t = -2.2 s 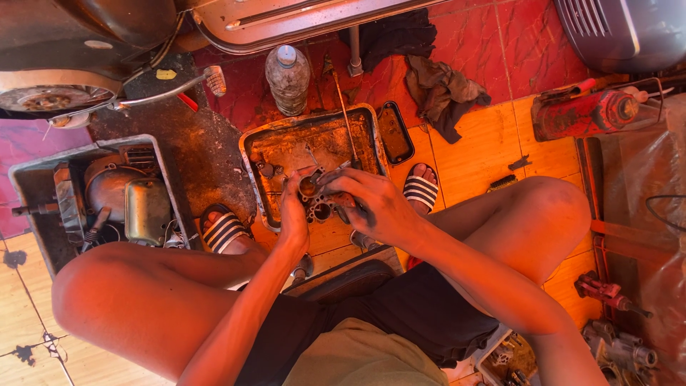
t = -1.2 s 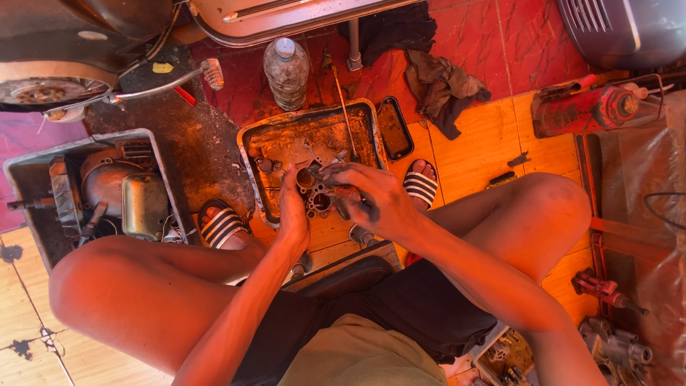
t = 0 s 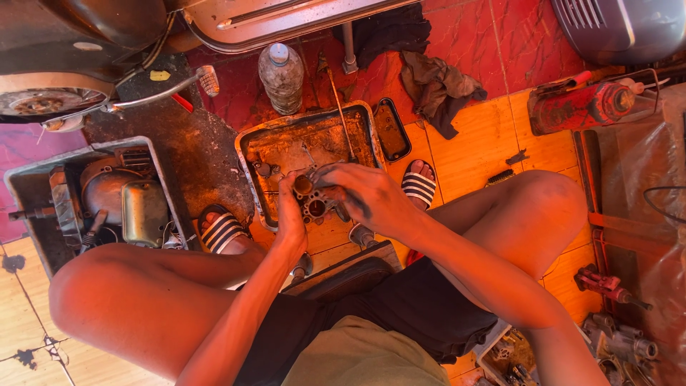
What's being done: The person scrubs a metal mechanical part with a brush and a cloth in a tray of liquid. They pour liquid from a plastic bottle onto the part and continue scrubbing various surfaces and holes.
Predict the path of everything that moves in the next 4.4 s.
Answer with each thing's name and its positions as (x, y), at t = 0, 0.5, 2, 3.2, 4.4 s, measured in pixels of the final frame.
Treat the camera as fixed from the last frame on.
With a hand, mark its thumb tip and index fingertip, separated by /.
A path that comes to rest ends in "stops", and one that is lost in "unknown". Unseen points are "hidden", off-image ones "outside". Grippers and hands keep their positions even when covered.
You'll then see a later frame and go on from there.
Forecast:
metal carburetor body: (312, 196) (313, 195) (292, 189) (294, 185) (307, 190)
wooden-handled paintbrush: (342, 190) (335, 194) (324, 208) (328, 206) (326, 191)
left hand: (285, 174)/(294, 174) (290, 179)/(306, 163) (263, 177)/(278, 175) (263, 178)/(278, 179) (288, 180)/(298, 170)
right hand: (341, 190)/(321, 186) (324, 192)/(316, 196) (307, 208)/(307, 195) (310, 207)/(306, 199) (327, 200)/(316, 184)

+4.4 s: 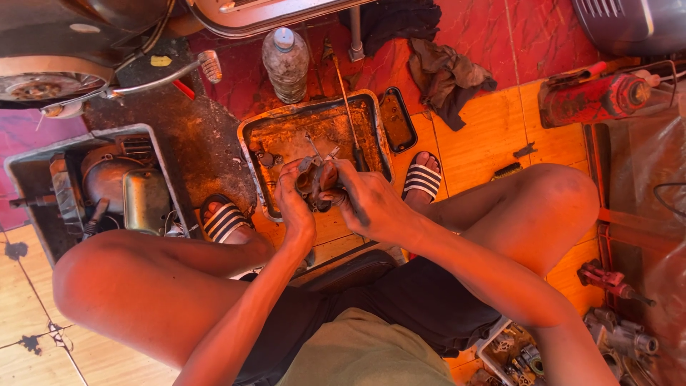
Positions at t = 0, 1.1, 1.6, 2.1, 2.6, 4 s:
metal carburetor body: (313, 182) (319, 186) (317, 179) (310, 176) (317, 186) (318, 166)
wooden-handled paintbrush: (333, 184) (349, 177) (336, 204) (347, 177) (345, 187) (339, 188)
left hand: (293, 171)/(304, 161) (292, 172)/(299, 161) (293, 165)/(297, 158) (278, 153)/(306, 157) (274, 164)/(295, 160) (288, 166)/(297, 151)
right hand: (335, 193)/(323, 176) (342, 185)/(336, 174) (341, 202)/(320, 194) (347, 181)/(349, 170) (332, 188)/(323, 178) (333, 186)/(335, 182)

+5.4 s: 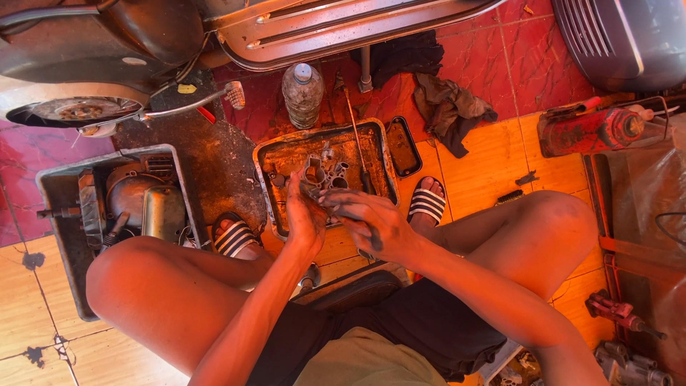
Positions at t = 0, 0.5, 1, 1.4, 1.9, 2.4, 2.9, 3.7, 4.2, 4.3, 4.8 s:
metal carburetor body: (323, 182) (325, 187) (324, 187) (325, 187) (325, 185) (328, 192) (327, 191) (331, 198) (330, 198) (329, 200) (321, 194)
wooden-handled paintbrush: (342, 208) (352, 200) (347, 212) (353, 215) (366, 175) (349, 203) (373, 167) (361, 184) (368, 174) (364, 175) (378, 169)
left hand: (295, 168)/(293, 166) (305, 167)/(299, 169) (306, 165)/(283, 171) (307, 168)/(299, 168) (297, 170)/(283, 171) (306, 176)/(292, 172) (300, 173)/(288, 170) (308, 176)/(319, 165) (303, 168)/(317, 158) (304, 167)/(322, 158) (284, 170)/(300, 160)
right hand: (343, 210)/(330, 205) (340, 197)/(339, 193) (349, 215)/(338, 202) (353, 215)/(340, 194) (359, 182)/(360, 168) (343, 198)/(326, 184) (366, 170)/(368, 158) (353, 187)/(357, 180) (358, 180)/(370, 178) (359, 183)/(368, 178) (372, 175)/(380, 164)

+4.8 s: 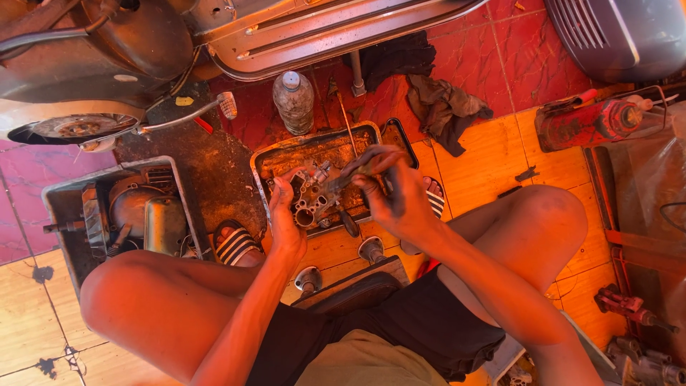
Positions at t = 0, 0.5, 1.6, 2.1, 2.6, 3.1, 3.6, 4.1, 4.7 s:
metal carburetor body: (313, 198) (302, 195) (306, 190) (301, 188) (315, 201) (319, 209) (303, 193) (302, 191) (306, 187)
wooden-handled paintbrush: (360, 172) (357, 184) (344, 206) (338, 213) (352, 188) (336, 192) (352, 194) (346, 214) (345, 225)
left hand: (275, 176)/(292, 166) (267, 173)/(293, 161) (280, 177)/(299, 179) (276, 172)/(302, 174) (283, 186)/(302, 178) (292, 192)/(315, 177) (283, 178)/(302, 174) stops
right hand: (354, 177)/(362, 167) (349, 190)/(354, 180) (331, 212)/(331, 201) (334, 213)/(328, 204) (329, 202)/(334, 191) (330, 203)/(322, 189) (354, 199)/(356, 193) (337, 213)/(330, 203) (337, 222)/(324, 206)

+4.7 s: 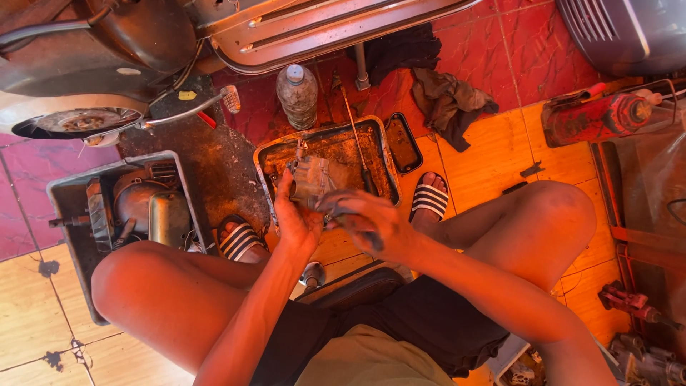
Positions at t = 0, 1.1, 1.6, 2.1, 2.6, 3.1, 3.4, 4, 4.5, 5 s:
metal carburetor body: (310, 182) (310, 195) (306, 208) (311, 215) (318, 211) (322, 207) (323, 212) (330, 237) (331, 228) (315, 227)
wooden-handled paintbrush: (349, 221) (359, 203) (364, 184) (376, 185) (377, 182) (378, 182) (379, 171) (360, 190) (351, 180) (326, 233)
left hand: (288, 170)/(306, 173) (288, 190)/(301, 185) (293, 203)/(299, 196) (289, 220)/(319, 177) (297, 215)/(330, 168) (304, 214)/(334, 165) (306, 217)/(334, 168) (321, 227)/(338, 198) (321, 216)/(336, 193) (280, 210)/(318, 199)
right hand: (341, 218)/(329, 202) (339, 202)/(346, 195) (351, 187)/(358, 180) (356, 189)/(371, 182) (357, 184)/(374, 176) (374, 186)/(385, 177) (377, 175)/(386, 166) (356, 195)/(360, 189) (349, 185)/(359, 172) (329, 230)/(302, 224)

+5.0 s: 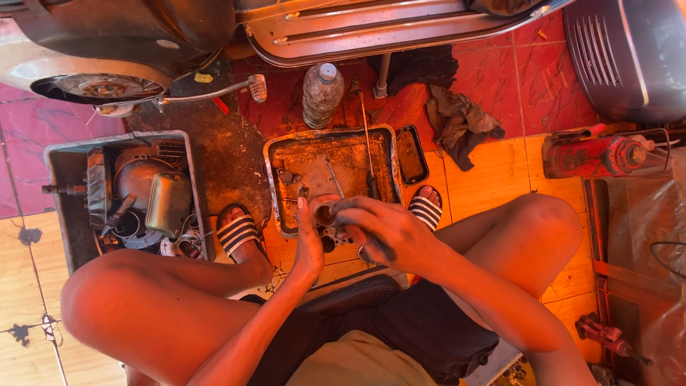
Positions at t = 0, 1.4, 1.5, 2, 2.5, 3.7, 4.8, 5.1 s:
metal carburetor body: (329, 224) (325, 218) (324, 219) (322, 216) (321, 222) (317, 226) (317, 204) (317, 202)
wooden-handled paintbrush: (356, 229) (385, 187) (378, 193) (367, 207) (387, 182) (380, 191) (387, 206) (369, 216)
left hand: (297, 203)/(335, 197) (302, 197)/(320, 186) (303, 198)/(319, 187) (292, 200)/(317, 186) (303, 202)/(328, 188) (285, 192)/(328, 185) (299, 194)/(312, 189) (310, 198)/(304, 185)
right hand: (358, 227)/(334, 217) (383, 191)/(397, 181) (376, 194)/(391, 184) (367, 210)/(378, 199) (381, 180)/(398, 173) (378, 189)/(390, 180) (370, 205)/(383, 195) (358, 216)/(366, 208)

